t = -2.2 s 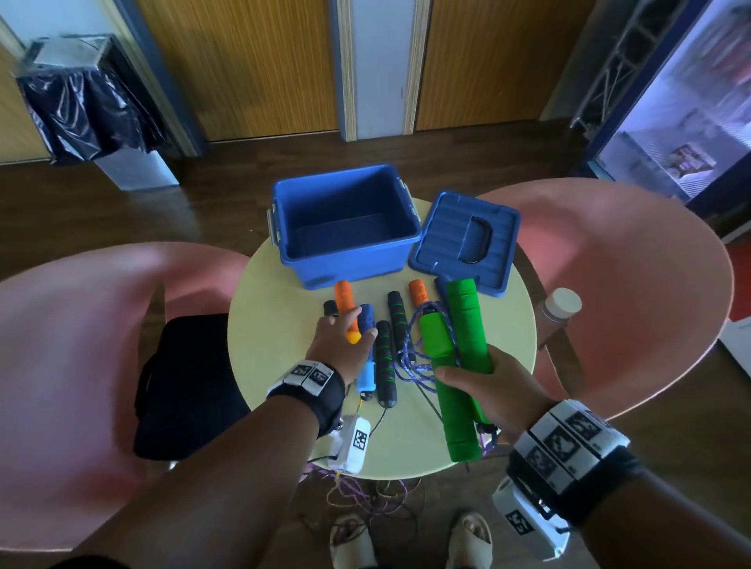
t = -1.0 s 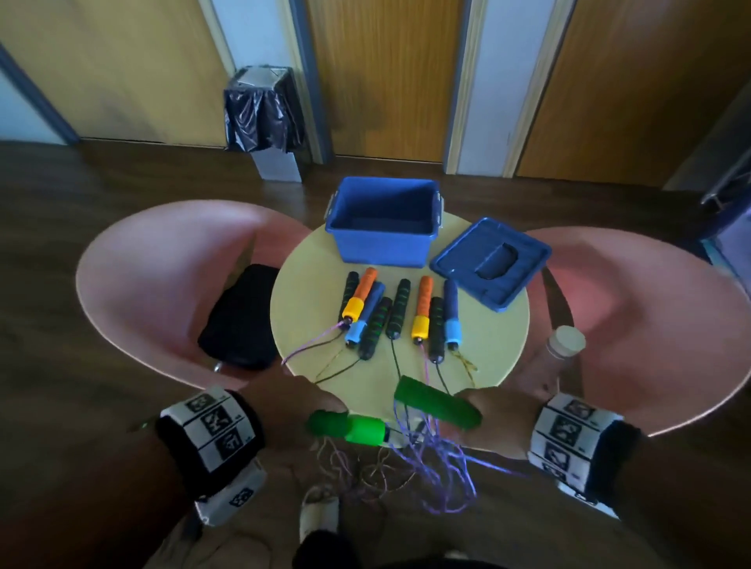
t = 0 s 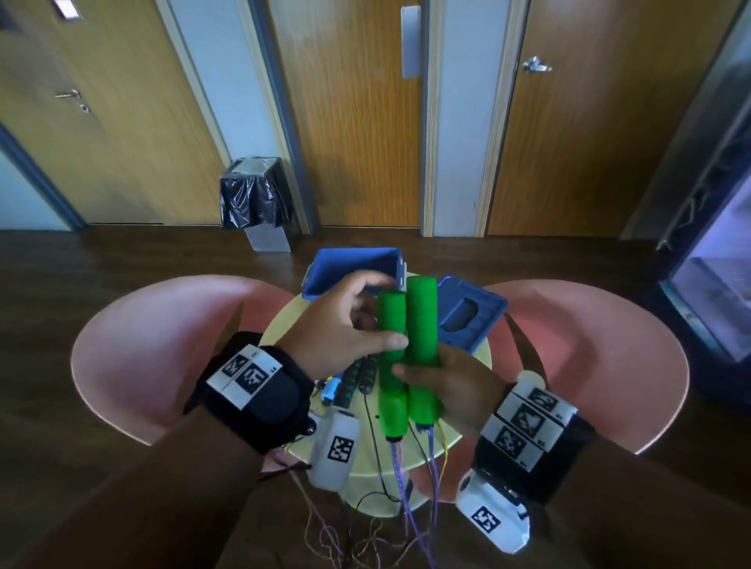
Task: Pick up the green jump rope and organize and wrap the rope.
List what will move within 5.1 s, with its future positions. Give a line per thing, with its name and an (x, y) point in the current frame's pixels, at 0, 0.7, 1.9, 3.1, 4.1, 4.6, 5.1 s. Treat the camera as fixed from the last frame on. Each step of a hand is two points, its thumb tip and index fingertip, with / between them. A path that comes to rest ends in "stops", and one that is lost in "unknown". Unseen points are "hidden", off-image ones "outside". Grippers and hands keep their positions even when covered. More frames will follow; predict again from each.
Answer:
green-handled jump rope with purple cord: (408, 355) (436, 317) (417, 362) (492, 341) (484, 343) (423, 458) (471, 346)
left hand: (406, 344)/(398, 286) (439, 365)/(412, 305) (399, 328)/(400, 331) (429, 363)/(457, 386) (425, 393)/(393, 393) (391, 335)/(366, 342) (372, 347)/(355, 376)
right hand: (394, 374)/(384, 353) (425, 314)/(400, 318) (442, 379)/(441, 339) (488, 361)/(458, 353) (510, 365)/(505, 340) (471, 441)/(445, 405) (507, 362)/(502, 330)

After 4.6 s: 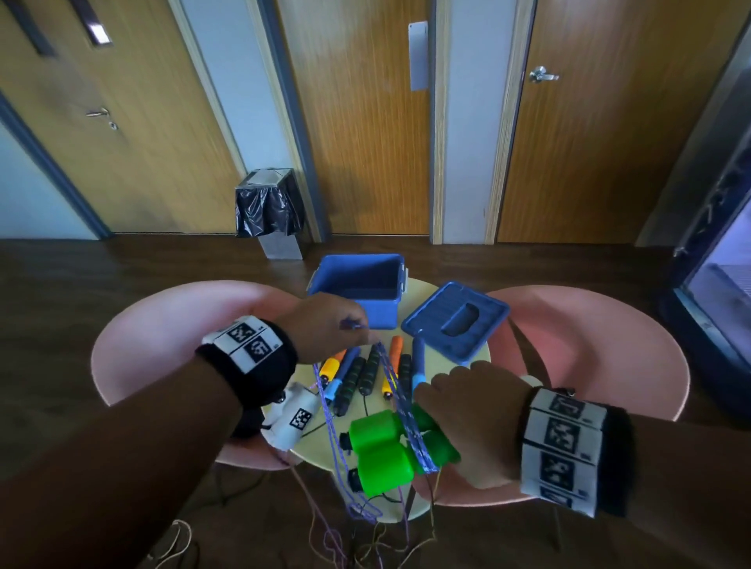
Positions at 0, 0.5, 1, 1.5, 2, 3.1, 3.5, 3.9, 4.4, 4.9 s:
green-handled jump rope with purple cord: (405, 449) (447, 342) (405, 276) (414, 409) (405, 495) (437, 279) (450, 281) (441, 285) (439, 291) (460, 279)
left hand: (378, 333)/(355, 340) (351, 340)/(339, 369) (397, 328)/(407, 351) (408, 365)/(382, 361) (368, 329)/(345, 340) (386, 315)/(401, 344) (407, 335)/(405, 365) (381, 303)/(408, 323) (407, 309)/(418, 349) (403, 342)/(389, 365)
right hand: (451, 434)/(427, 400) (484, 358)/(478, 327) (442, 309)/(446, 276) (463, 409)/(445, 384) (485, 490)/(441, 452) (425, 325)/(410, 309) (448, 320)/(425, 308) (440, 321)/(393, 303) (439, 323)/(394, 312) (477, 305)/(485, 286)

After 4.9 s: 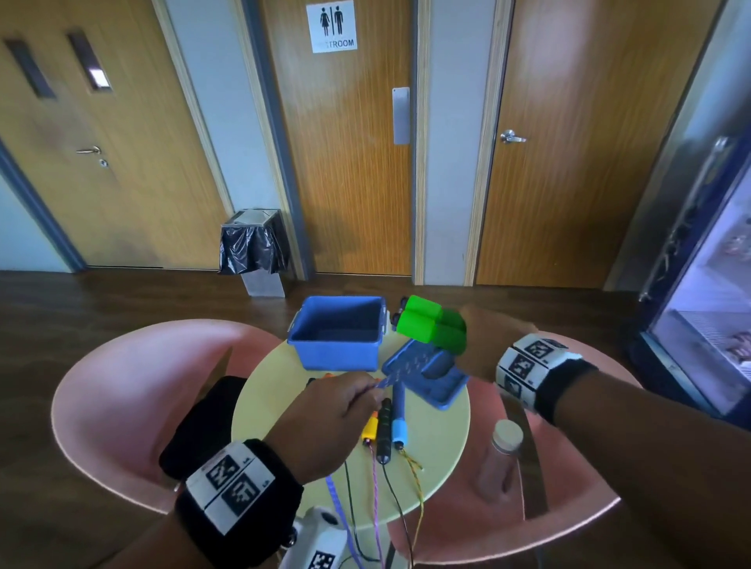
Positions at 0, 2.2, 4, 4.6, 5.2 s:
green-handled jump rope with purple cord: (435, 327) (368, 351) (371, 345) (397, 354) (397, 419)
left hand: (381, 390)/(366, 413) (363, 340)/(378, 338) (383, 373)/(382, 357) (410, 409)/(394, 430) (405, 389)/(384, 397)
right hand: (453, 351)/(460, 333) (384, 384)/(394, 357) (388, 374)/(393, 341) (428, 356)/(425, 323) (436, 417)/(420, 385)

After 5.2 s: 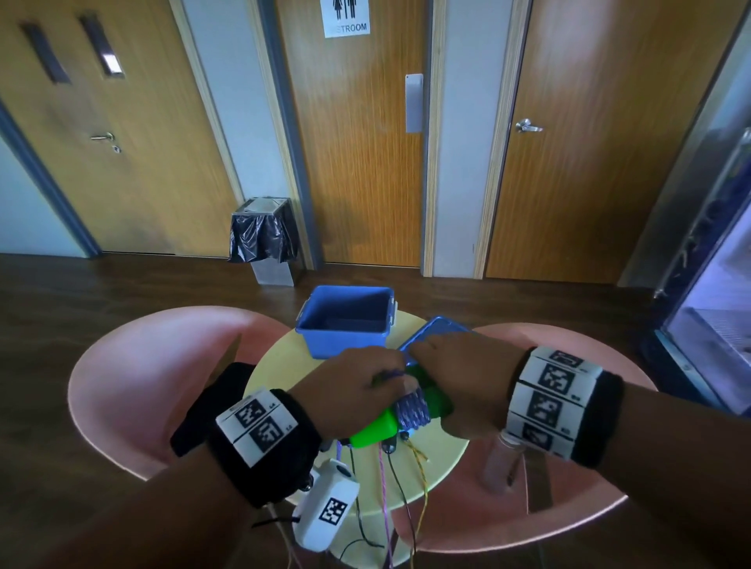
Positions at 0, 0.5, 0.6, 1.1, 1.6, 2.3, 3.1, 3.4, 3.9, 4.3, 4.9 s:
green-handled jump rope with purple cord: (405, 411) (403, 411) (399, 387) (376, 382) (340, 328) (241, 277) (214, 364) (212, 353) (208, 348) (180, 294) (207, 253)
left hand: (413, 381)/(392, 388) (392, 357)/(381, 377) (394, 355)/(385, 365) (368, 311)/(364, 334) (356, 333)/(365, 333) (239, 327)/(238, 351) (211, 334)/(215, 342) (217, 329)/(216, 336) (213, 310)/(200, 326) (181, 284)/(188, 289) (208, 301)/(208, 321)
right hand: (444, 409)/(429, 377) (432, 409)/(425, 374) (426, 394)/(424, 361) (409, 396)/(407, 358) (357, 355)/(371, 314) (282, 290)/(291, 272) (246, 358)/(242, 326) (200, 315)/(246, 312) (216, 301)/(235, 311) (222, 265)/(222, 285) (231, 239)/(249, 248)

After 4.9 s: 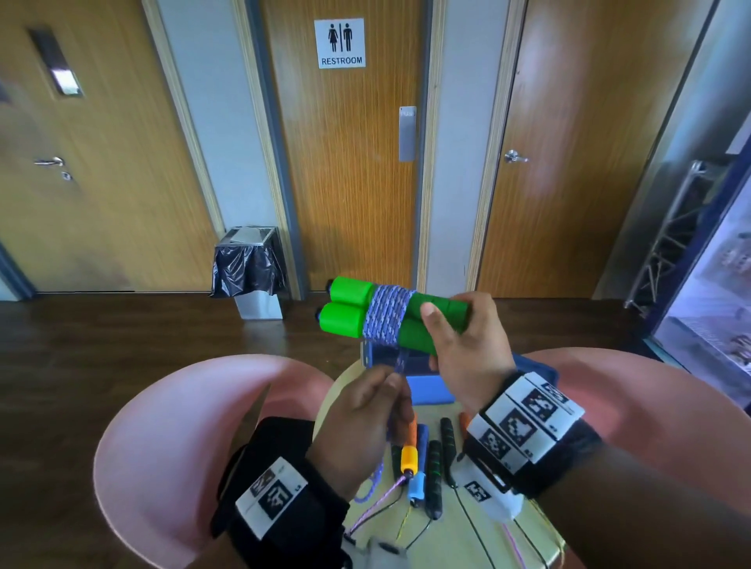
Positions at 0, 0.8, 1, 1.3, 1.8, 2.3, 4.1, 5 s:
green-handled jump rope with purple cord: (390, 316) (415, 410) (410, 401) (393, 370) (388, 338) (525, 331) (416, 308) (399, 306)
left hand: (391, 373)/(407, 400) (398, 362)/(388, 367) (396, 353)/(395, 371) (330, 353)/(342, 356) (400, 355)/(421, 357) (545, 372)/(538, 391) (451, 336)/(466, 346) (420, 340)/(404, 357)
right hand: (427, 298)/(446, 308) (413, 357)/(429, 349) (420, 346)/(429, 349) (422, 324)/(432, 338) (438, 308)/(437, 332) (537, 323)/(548, 311) (465, 280)/(470, 295) (428, 285)/(444, 294)

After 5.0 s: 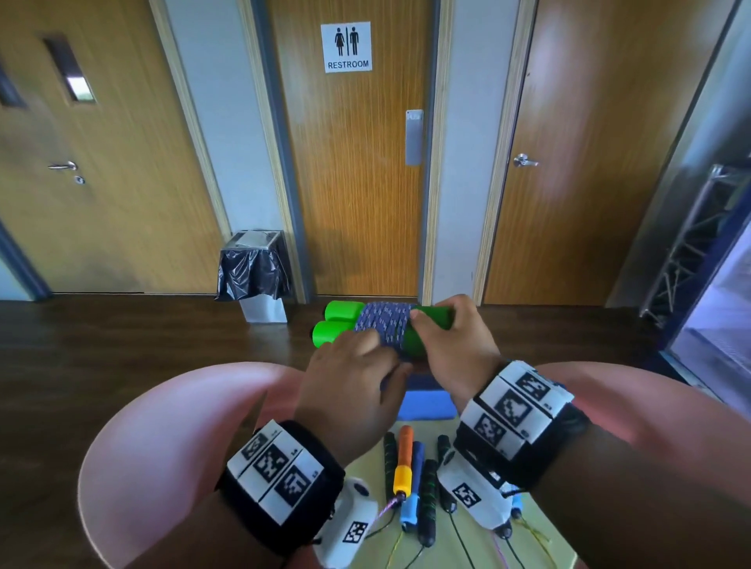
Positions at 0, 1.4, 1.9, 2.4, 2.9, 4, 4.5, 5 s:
green-handled jump rope with purple cord: (383, 326) (393, 391) (408, 387) (390, 434) (404, 401) (396, 430) (379, 410) (401, 404)
left hand: (403, 365)/(386, 383) (416, 438)/(408, 361) (418, 407)/(409, 378) (415, 408)/(406, 407) (411, 411)/(417, 414) (409, 406)/(414, 388) (388, 384)/(390, 368) (381, 366)/(381, 363)
right hand: (414, 304)/(433, 313) (411, 354)/(417, 357) (395, 350)/(407, 359) (400, 378)/(413, 378) (413, 370)/(422, 371) (403, 374)/(418, 380) (370, 406)/(385, 369) (382, 425)/(393, 382)

